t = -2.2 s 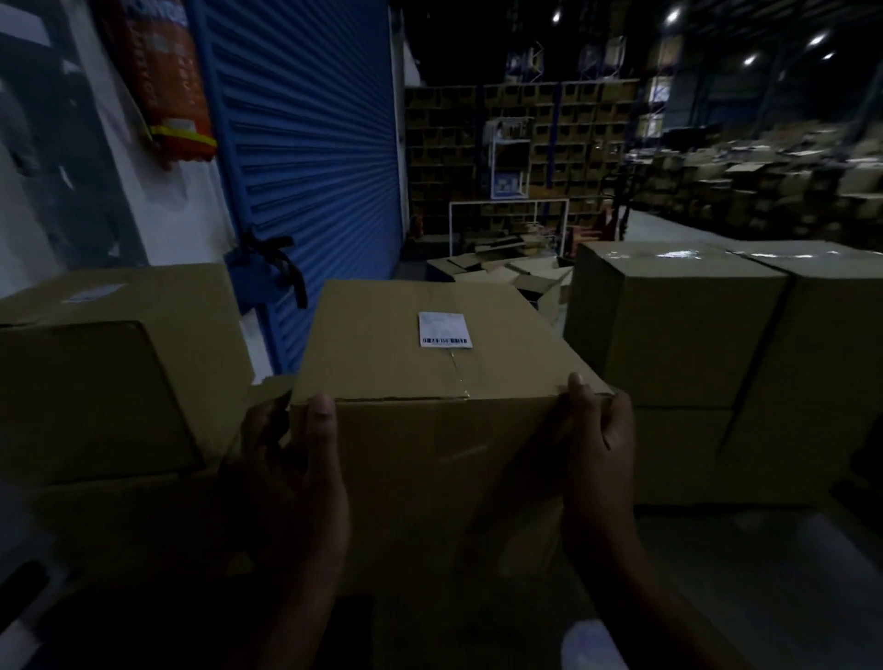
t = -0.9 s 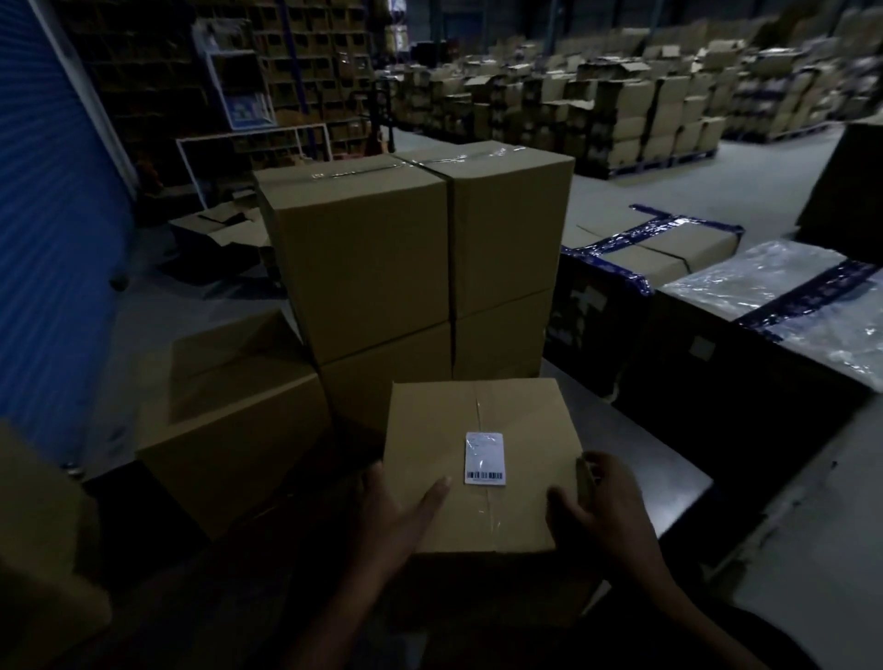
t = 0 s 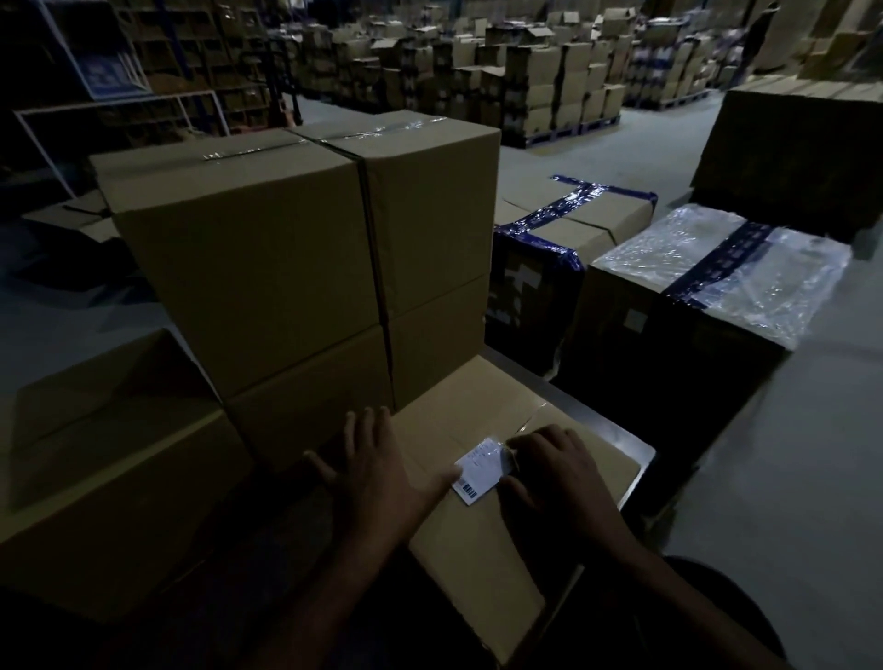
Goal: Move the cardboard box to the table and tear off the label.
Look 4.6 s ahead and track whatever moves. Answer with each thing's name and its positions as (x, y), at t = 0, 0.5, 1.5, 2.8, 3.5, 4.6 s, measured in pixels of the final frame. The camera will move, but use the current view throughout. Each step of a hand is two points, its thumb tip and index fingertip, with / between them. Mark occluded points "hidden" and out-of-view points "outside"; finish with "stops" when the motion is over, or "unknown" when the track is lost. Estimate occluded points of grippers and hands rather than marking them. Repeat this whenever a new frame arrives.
cardboard box: (504, 504) (544, 481) (541, 475) (535, 471) (535, 471) (538, 478)
white barcode label: (481, 471) (519, 444) (517, 442) (524, 442) (520, 444) (529, 443)
left hand: (464, 462)/(379, 403) (508, 445)/(438, 380) (513, 437)/(455, 384) (512, 438)/(432, 380) (517, 446)/(440, 384) (546, 459)/(465, 387)
right hand: (504, 477)/(506, 454) (541, 451)/(547, 432) (543, 425)/(533, 415) (547, 447)/(550, 432) (531, 438)/(546, 431) (541, 435)/(544, 427)

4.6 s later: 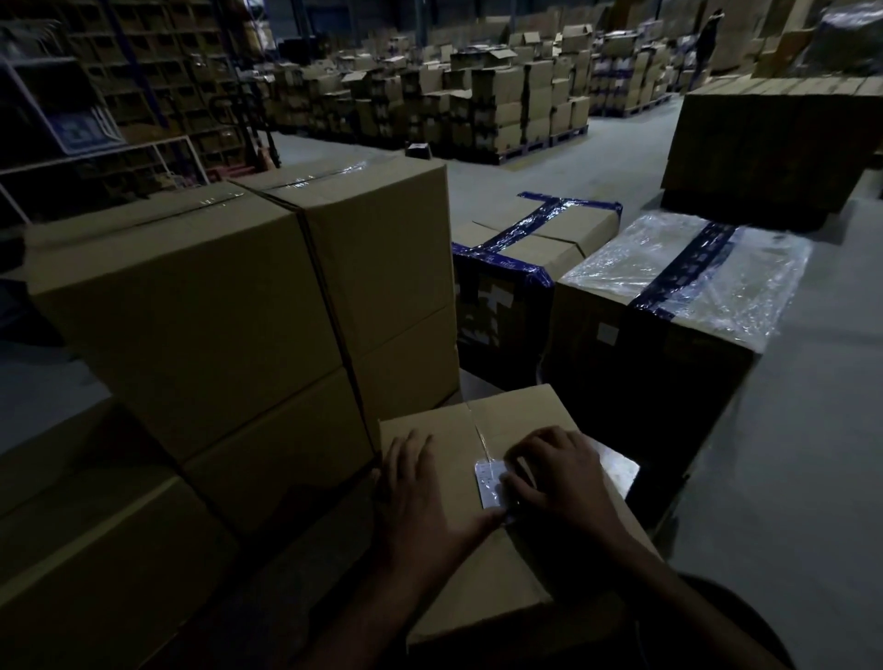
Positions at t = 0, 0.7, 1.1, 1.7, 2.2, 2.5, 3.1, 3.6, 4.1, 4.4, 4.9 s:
left hand: (505, 504)/(425, 430) (501, 504)/(426, 435) (502, 507)/(429, 436) (480, 458)/(427, 396) (484, 483)/(410, 421) (487, 485)/(412, 424) (486, 482)/(411, 423) (485, 482)/(412, 423) (450, 485)/(378, 468) (492, 496)/(402, 430) (490, 494)/(403, 430)
right hand: (505, 474)/(511, 463) (504, 479)/(513, 465) (509, 474)/(513, 462) (518, 496)/(529, 482) (505, 481)/(507, 464) (498, 483)/(508, 467) (501, 475)/(510, 463) (523, 496)/(531, 482) (519, 500)/(523, 473) (503, 492)/(515, 474) (514, 490)/(527, 468)

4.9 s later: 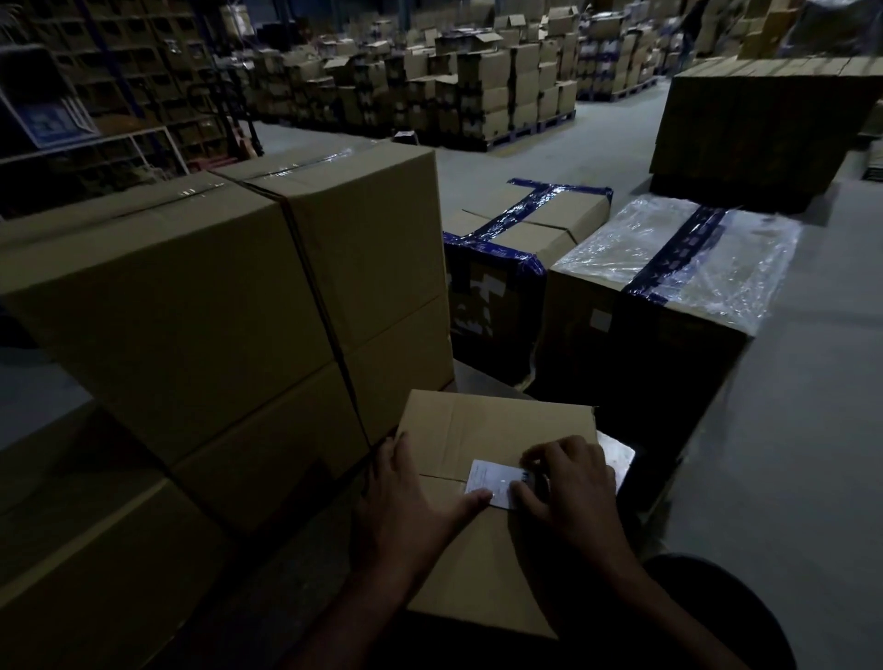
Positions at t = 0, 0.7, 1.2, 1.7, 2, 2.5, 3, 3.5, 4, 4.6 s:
white barcode label: (497, 485) (490, 475) (488, 475) (486, 475) (485, 476) (489, 475) (492, 476) (489, 476) (486, 472) (501, 455)
left hand: (489, 486)/(398, 424) (462, 497)/(377, 455) (483, 477)/(418, 429) (481, 477)/(420, 433) (478, 473)/(419, 431) (474, 474)/(419, 435) (475, 472)/(419, 436) (433, 458)/(421, 438) (429, 461)/(420, 434) (426, 460)/(418, 433)
right hand: (512, 481)/(525, 458) (512, 474)/(516, 447) (510, 466)/(518, 449) (506, 468)/(512, 446) (498, 455)/(513, 447) (514, 448)/(520, 445) (523, 446)/(526, 448) (504, 446)/(520, 449) (495, 443)/(515, 455) (523, 444)/(523, 454)

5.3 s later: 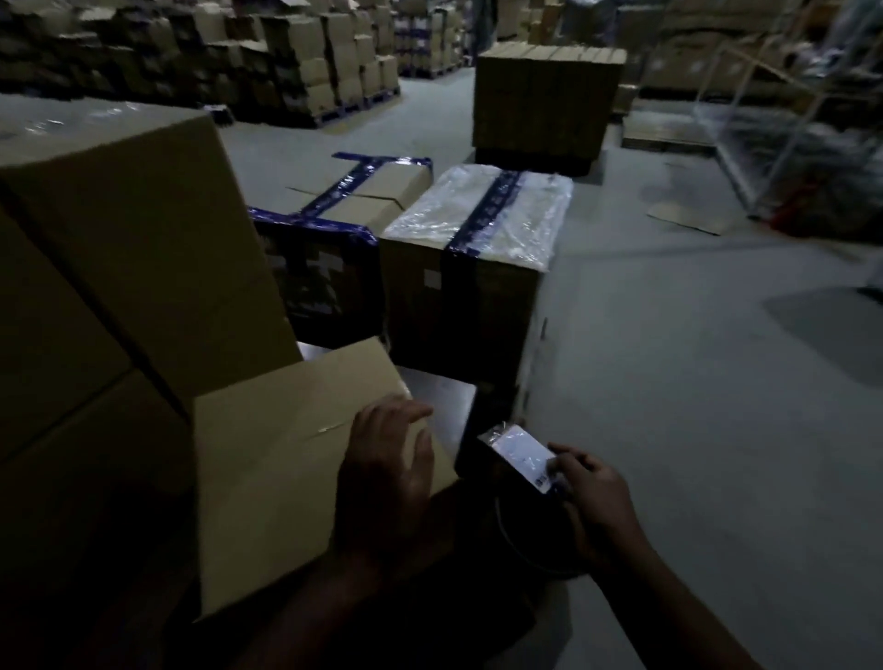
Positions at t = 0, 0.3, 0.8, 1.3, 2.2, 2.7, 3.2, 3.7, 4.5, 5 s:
cardboard box: (310, 483) (299, 500) (299, 500) (299, 500) (323, 480) (165, 668) hidden outside outside outside
white barcode label: (523, 456) (590, 510) (603, 520) hidden hidden hidden hidden hidden hidden hidden
left hand: (422, 429)/(425, 409) (550, 503)/(553, 492) (567, 491)/(567, 480) (556, 446)/(551, 434) (274, 499)/(195, 533) outside unknown
right hand: (549, 464)/(543, 450) (608, 521)/(603, 526) (608, 521)/(612, 538) (561, 471)/(556, 476) (392, 458)/(406, 397) (263, 640)/(283, 535) unknown

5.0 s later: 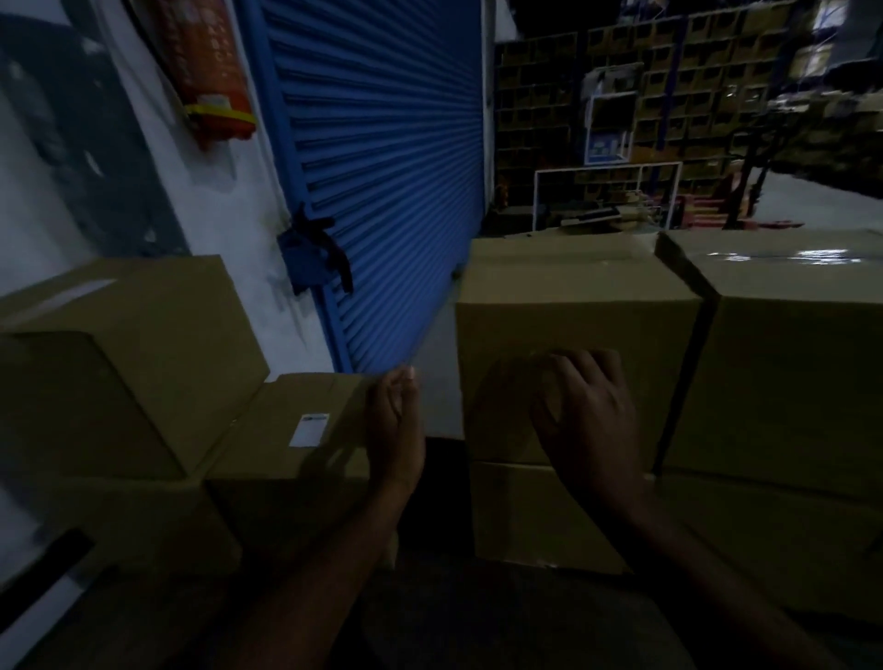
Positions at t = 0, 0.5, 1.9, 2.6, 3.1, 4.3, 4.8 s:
cardboard box: (304, 463) (281, 469) (315, 622) outside outside outside outside
left hand: (407, 369)/(412, 372) (256, 455)/(239, 457) (264, 562)/(271, 564) outside outside outside outside
right hand: (540, 401)/(539, 365) (313, 475)/(331, 450) (409, 608)/(421, 624) outside outside outside outside

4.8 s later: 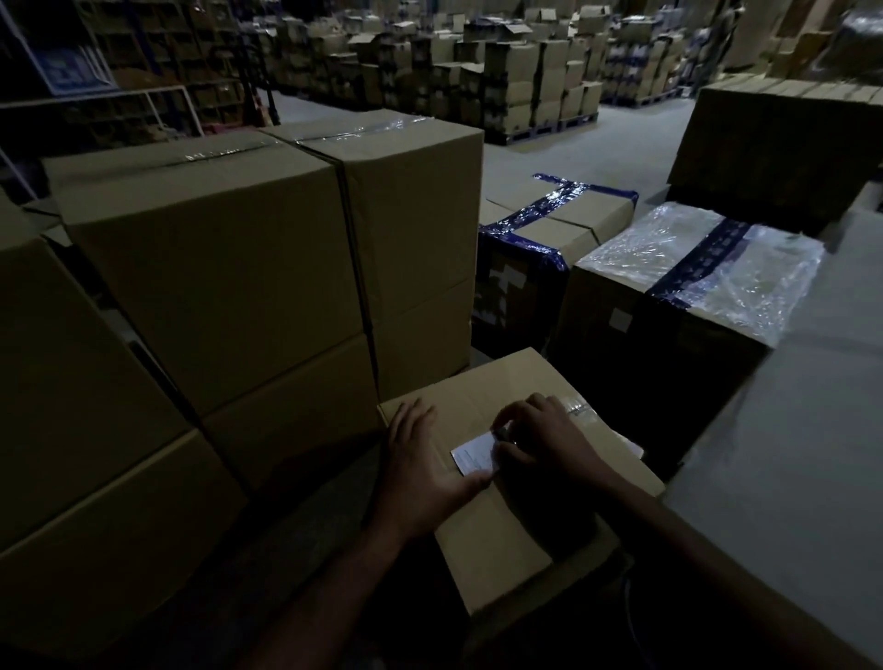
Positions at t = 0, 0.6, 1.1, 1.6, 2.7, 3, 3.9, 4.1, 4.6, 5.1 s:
cardboard box: (517, 490) (521, 479) (528, 464) (534, 470) (531, 476) (531, 476) (529, 473) (504, 472) stops
left hand: (491, 466)/(429, 398) (481, 463)/(434, 400) (486, 430)/(416, 363) (500, 461)/(412, 387) (497, 460)/(412, 390) (497, 461)/(413, 390) (490, 448)/(410, 392) (454, 448)/(383, 408) (505, 462)/(410, 400) (501, 461)/(411, 402)
right hand: (492, 444)/(495, 426) (498, 439)/(507, 422) (505, 452)/(509, 436) (501, 455)/(513, 442) (497, 449)/(499, 418) (498, 446)/(495, 415) (534, 484)/(539, 457) (533, 449)/(530, 426) (505, 458)/(503, 441) (494, 447)/(504, 429)

